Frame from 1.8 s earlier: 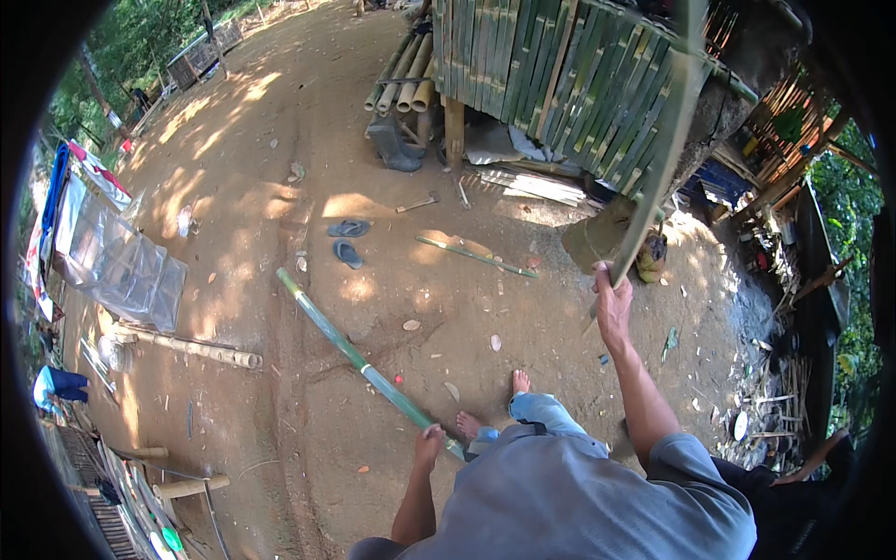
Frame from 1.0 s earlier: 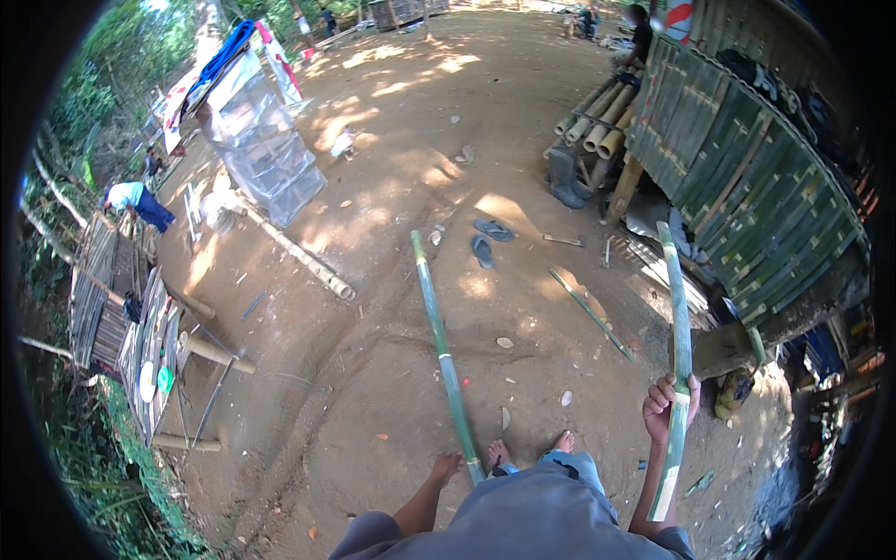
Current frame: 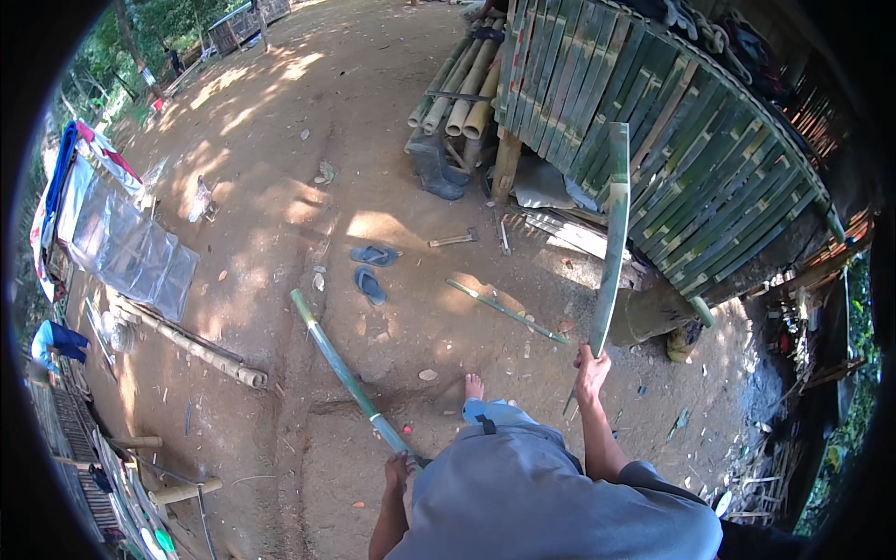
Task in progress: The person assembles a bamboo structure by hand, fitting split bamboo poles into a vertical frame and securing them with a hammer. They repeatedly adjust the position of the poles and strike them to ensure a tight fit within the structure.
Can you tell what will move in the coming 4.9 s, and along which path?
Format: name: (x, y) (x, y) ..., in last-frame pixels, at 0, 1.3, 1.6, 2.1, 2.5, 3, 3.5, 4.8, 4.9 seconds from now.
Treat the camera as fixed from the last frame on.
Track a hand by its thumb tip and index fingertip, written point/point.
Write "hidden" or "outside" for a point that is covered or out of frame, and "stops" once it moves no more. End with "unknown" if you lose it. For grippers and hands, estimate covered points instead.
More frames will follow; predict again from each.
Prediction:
split green bamboo slat: (610, 273) (421, 91) (429, 72) (502, 43) (508, 17) (512, 18) (511, 21) outside outside
left hand: (404, 451)/(408, 451) (446, 76)/(457, 85) (454, 60)/(462, 71) (490, 32)/(494, 34) (502, 20)/(505, 22) (507, 21)/(510, 22) (507, 23)/(512, 23) outside outside
right hand: (584, 344)/(583, 352) (453, 145)/(458, 152) (457, 106)/(462, 111) (482, 67)/(489, 70) (526, 3)/outside outside outside (496, 23)/(506, 19) (488, 30)/(500, 29)

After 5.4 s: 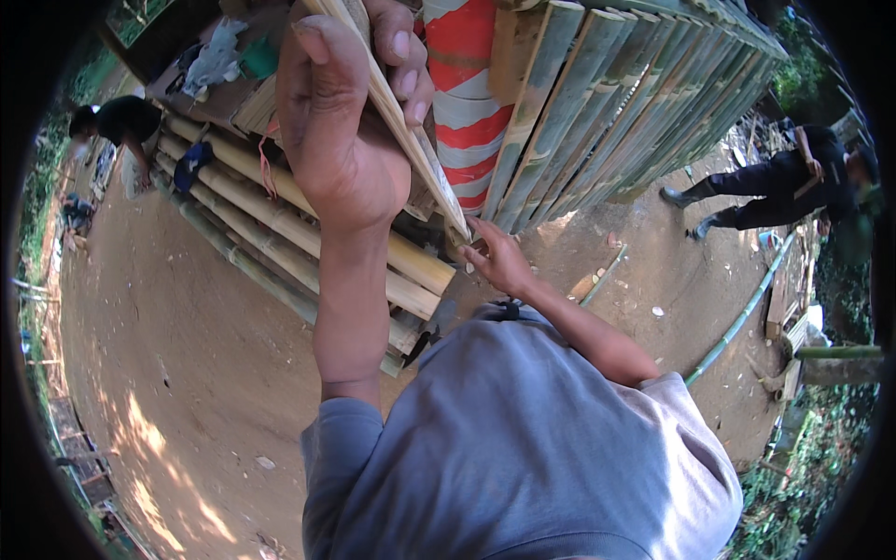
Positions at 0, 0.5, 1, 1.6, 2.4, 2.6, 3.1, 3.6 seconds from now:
split green bamboo slat: (403, 129) (443, 47) (480, 76) (475, 119) (479, 91) (479, 82) (471, 62) (477, 66)
left hand: (292, 46)/outside (469, 27)/outside (502, 61)/(485, 12) (466, 64)/(464, 24) (485, 70)/(467, 29) (485, 69)/(478, 32) (483, 58)/(473, 24) (460, 24)/(477, 11)
right hand: (463, 250)/(467, 221) (469, 219)/(476, 215) (487, 215)/(488, 209) (547, 195)/(542, 193) (583, 108)/(585, 80) (557, 46)/(566, 4) (548, 41)/(550, 5) (547, 40)/(549, 2)

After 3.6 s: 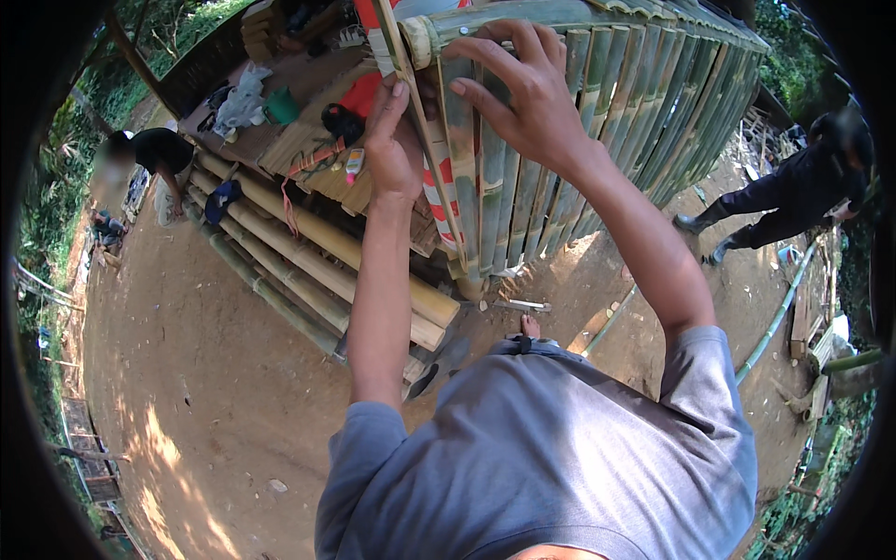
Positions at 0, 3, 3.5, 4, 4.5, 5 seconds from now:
split green bamboo slat: (417, 115) (526, 148) (486, 168) (497, 145) (460, 138) (477, 136)
left hand: (397, 84)/(414, 69) (469, 278)/(473, 268) (452, 241)/(451, 226) (452, 219)/(460, 204) (459, 221)/(468, 212) (467, 224)/(473, 217)

